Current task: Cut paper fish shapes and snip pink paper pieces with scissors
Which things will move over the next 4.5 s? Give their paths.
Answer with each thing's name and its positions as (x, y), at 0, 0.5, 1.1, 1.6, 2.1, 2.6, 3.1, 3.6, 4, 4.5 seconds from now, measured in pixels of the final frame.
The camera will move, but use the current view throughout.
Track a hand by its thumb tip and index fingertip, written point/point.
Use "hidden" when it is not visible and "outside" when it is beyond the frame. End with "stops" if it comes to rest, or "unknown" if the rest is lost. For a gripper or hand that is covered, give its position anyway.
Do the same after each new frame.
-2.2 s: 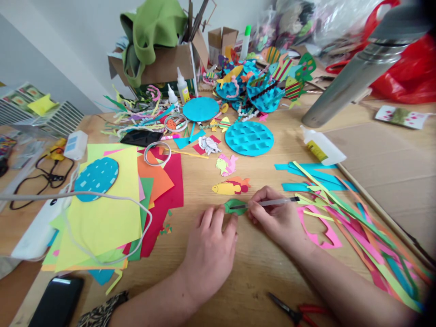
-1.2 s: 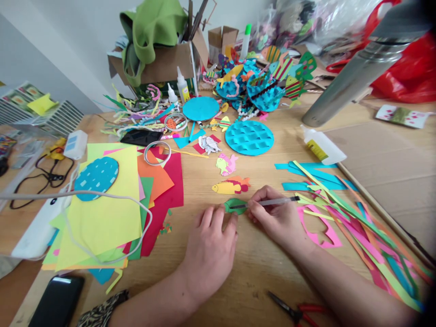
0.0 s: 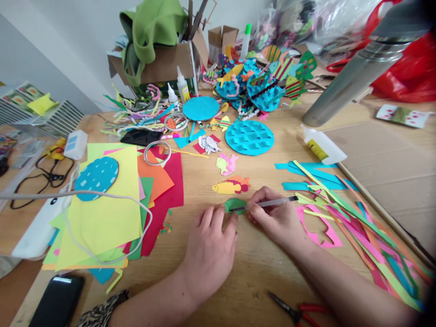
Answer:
gray pen with black tip: (267, 203) (267, 203) (267, 204) (267, 204) (279, 201) (265, 202) stops
right hand: (246, 202)/(254, 209) (247, 202)/(253, 208) (246, 203)/(253, 209) (246, 203)/(254, 210) (259, 195)/(261, 199) (245, 199)/(252, 204) stops

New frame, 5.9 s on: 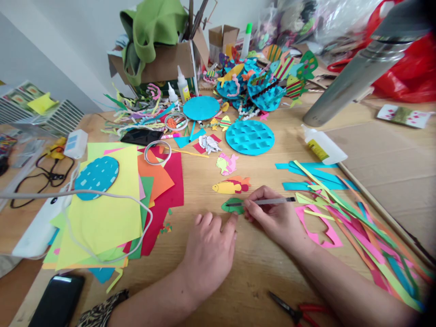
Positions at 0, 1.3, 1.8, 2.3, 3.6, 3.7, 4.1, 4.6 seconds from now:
gray pen with black tip: (262, 202) (261, 202) (262, 202) (262, 202) (262, 202) (262, 202) (270, 201) (269, 208)
right hand: (244, 200)/(249, 206) (243, 200)/(250, 207) (243, 200)/(250, 206) (243, 200)/(251, 207) (244, 200)/(251, 206) (244, 200)/(250, 207) (249, 198)/(254, 204) (255, 203)/(243, 198)

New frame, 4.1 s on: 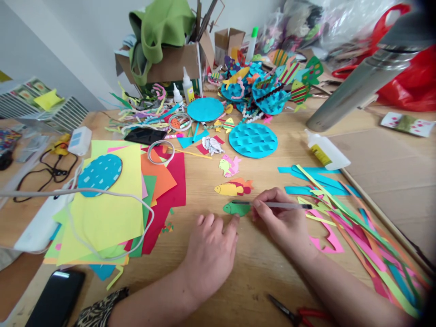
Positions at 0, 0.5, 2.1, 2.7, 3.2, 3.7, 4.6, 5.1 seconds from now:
gray pen with black tip: (272, 204) (272, 211) hidden outside outside (287, 195) (255, 163) (237, 161)
green paper fish: (236, 209) (236, 209) (236, 209) (236, 209) (236, 209) (247, 219) (231, 214) (229, 221)
red-handled scissors: (300, 317) (300, 317) (300, 317) (303, 310) (319, 292) stops
left hand: (234, 236)/(237, 217) (234, 235)/(237, 219) (210, 279)/(219, 259) (209, 277)/(221, 259) (203, 265)/(213, 251) (248, 253)/(249, 227) (236, 226)/(232, 208) (233, 223)/(228, 204)
right hand: (252, 200)/(256, 206) (257, 205)/(246, 200) unknown

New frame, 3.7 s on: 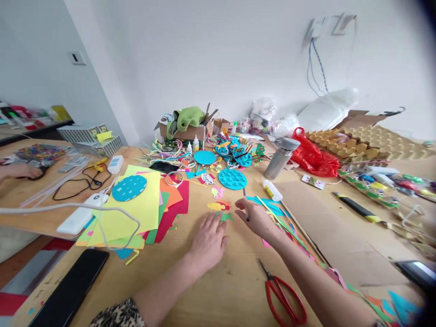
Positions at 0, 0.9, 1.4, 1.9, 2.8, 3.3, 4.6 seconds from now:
gray pen with black tip: (246, 205) (232, 189) (223, 188) (221, 191) (230, 179) (230, 179) (288, 239)
green paper fish: (225, 217) (218, 208) (218, 202) stops
blue paper disc with raised scales: (232, 179) (232, 179) (232, 179) (232, 179) (231, 177) (229, 178) (229, 190)
left hand: (225, 236)/(226, 223) (220, 224)/(218, 215) (218, 222)/(216, 213) (218, 222)/(216, 214) (218, 223)/(217, 212) (219, 223)/(218, 213) (220, 214)/(221, 203)
right hand: (237, 211)/(235, 207) (223, 198)/(223, 192) (215, 195)/(214, 190) (223, 199)/(215, 191) (230, 186)/(226, 184) (231, 185)/(227, 183) (273, 245)/(269, 234)

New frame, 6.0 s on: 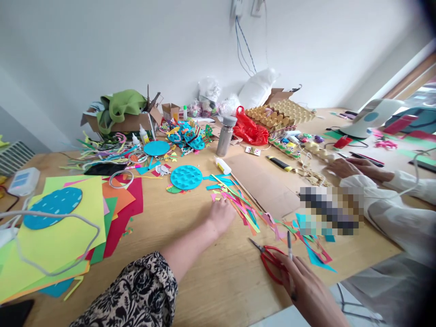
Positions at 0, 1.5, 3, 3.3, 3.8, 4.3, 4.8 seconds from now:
gray pen with black tip: (291, 263) (270, 246) (236, 205) (209, 208) (195, 214) (195, 214) (250, 203)
pink paper scrap with cut-out hole: (219, 199) (187, 238) (186, 238) (186, 239) (184, 238) (185, 239) (185, 232)
left hand: (227, 211)/(229, 215) (174, 229)/(179, 228) (181, 227)/(183, 227) (181, 228)/(180, 226) (180, 228)/(180, 225) (181, 227)/(181, 230) (180, 226)/(180, 223)
right hand: (284, 269)/(272, 256) (259, 252)/(253, 243) (228, 212)/(224, 206) (204, 216)/(198, 212) (188, 220)/(183, 220) (190, 219)/(184, 218) (248, 210)/(240, 204)

